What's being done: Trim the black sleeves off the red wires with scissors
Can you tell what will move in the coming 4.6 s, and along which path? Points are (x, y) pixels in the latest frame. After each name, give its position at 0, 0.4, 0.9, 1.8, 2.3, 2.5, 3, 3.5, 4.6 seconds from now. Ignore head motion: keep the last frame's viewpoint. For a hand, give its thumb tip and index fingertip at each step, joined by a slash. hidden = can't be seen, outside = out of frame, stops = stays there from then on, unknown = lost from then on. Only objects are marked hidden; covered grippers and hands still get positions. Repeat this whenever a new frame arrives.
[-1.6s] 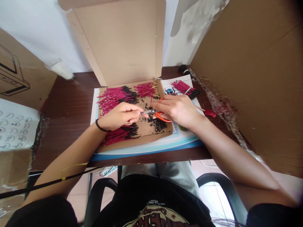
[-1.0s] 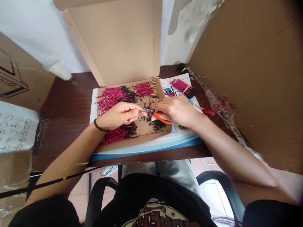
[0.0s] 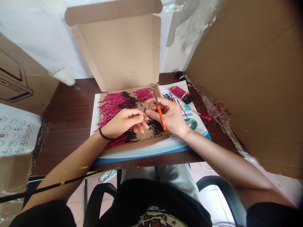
orange-handled scissors: (159, 110) (157, 115) (155, 118) (179, 95) (179, 92) (176, 95) (174, 94) (170, 99) (162, 105)
red wire with black sleeve: (144, 115) (144, 117) (142, 117) (145, 115) (147, 113) (144, 102) (158, 95) (148, 86) hidden
left hand: (146, 118)/(147, 121) (143, 119)/(146, 125) (143, 118)/(145, 123) (140, 118)/(137, 127) (143, 117)/(148, 120) (141, 106)/(144, 102) (157, 97)/(155, 104) (145, 87)/(147, 88) (130, 95)/(129, 96)
right hand: (146, 112)/(146, 103) (146, 116)/(144, 107) (146, 116)/(145, 111) (168, 87)/(174, 88) (166, 91)/(171, 85) (162, 95)/(167, 89) (161, 94)/(166, 87) (160, 97)/(161, 92) (156, 104)/(155, 97)

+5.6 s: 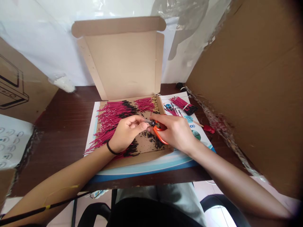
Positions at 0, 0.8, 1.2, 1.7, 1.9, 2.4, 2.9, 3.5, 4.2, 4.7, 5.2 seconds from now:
right hand: (149, 127)/(149, 119) (150, 127)/(151, 120) (149, 127)/(150, 119) (153, 127)/(151, 119) (154, 124)/(152, 116) (150, 128)/(151, 120) (152, 124)/(153, 121) (150, 129)/(152, 123) (151, 127)/(153, 124) (152, 128)/(154, 124) (155, 126)/(155, 123)

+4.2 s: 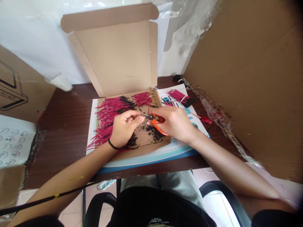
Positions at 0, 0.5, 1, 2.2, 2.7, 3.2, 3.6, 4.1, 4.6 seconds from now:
orange-handled scissors: (155, 119) (157, 120) (157, 120) (157, 116) (155, 121) (155, 118) (155, 120) (157, 116) (152, 125)
left hand: (144, 117)/(142, 115) (146, 117)/(145, 119) (147, 118)/(147, 120) (145, 117)/(145, 117) (146, 118)/(141, 118) (146, 118)/(142, 118) (145, 118)/(141, 118) (142, 115)/(139, 115) (138, 112)/(135, 114)
right hand: (147, 120)/(151, 118) (150, 121)/(151, 117) (152, 120)/(152, 117) (151, 117)/(151, 113) (152, 119)/(150, 117) (152, 117)/(151, 115) (152, 119)/(151, 119) (151, 117)/(152, 113) (140, 131)/(141, 100)

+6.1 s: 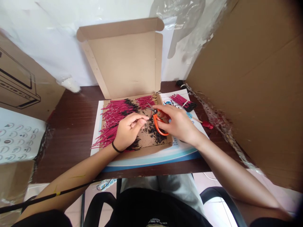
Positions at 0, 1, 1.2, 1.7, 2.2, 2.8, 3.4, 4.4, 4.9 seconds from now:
orange-handled scissors: (156, 116) (156, 123) (156, 124) (157, 125) (157, 122) (157, 124) (157, 123) (157, 122) (156, 125)
right hand: (159, 119)/(152, 107) (149, 126)/(152, 117) (150, 125)/(153, 120) (152, 125)/(154, 122) (150, 123)/(154, 119) (154, 123)/(156, 122) (151, 124)/(154, 119) (149, 125)/(151, 117) (150, 126)/(152, 120)

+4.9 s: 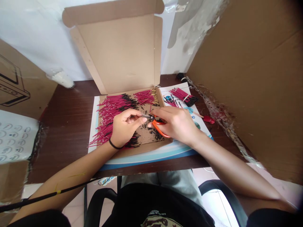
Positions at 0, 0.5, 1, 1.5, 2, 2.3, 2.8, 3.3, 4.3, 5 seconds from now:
orange-handled scissors: (155, 120) (157, 116) (155, 121) (157, 118) (157, 120) (158, 116) (157, 120) (158, 116) (155, 121) (166, 114)
right hand: (150, 122)/(151, 116) (149, 120)/(153, 114) (150, 122)/(153, 118) (152, 119)/(155, 116) (153, 120)/(155, 118) (155, 116)/(154, 112) (153, 121)/(155, 116) (154, 118)/(154, 112) (144, 126)/(144, 106) (149, 119)/(151, 113)

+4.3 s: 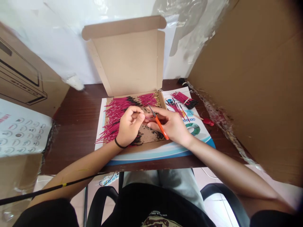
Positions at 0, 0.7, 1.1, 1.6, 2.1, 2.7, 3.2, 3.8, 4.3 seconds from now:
orange-handled scissors: (158, 121) (167, 114) (160, 118) (170, 110) (158, 119) (158, 120) (159, 119) (158, 121) (160, 119)
right hand: (148, 125)/(148, 107) (152, 118)/(154, 113) (148, 125)/(151, 112) (156, 112)/(158, 104) (153, 120)/(153, 113) (154, 121)/(154, 116) (157, 118)/(156, 116) (157, 119)/(156, 118) (157, 117)/(154, 112)

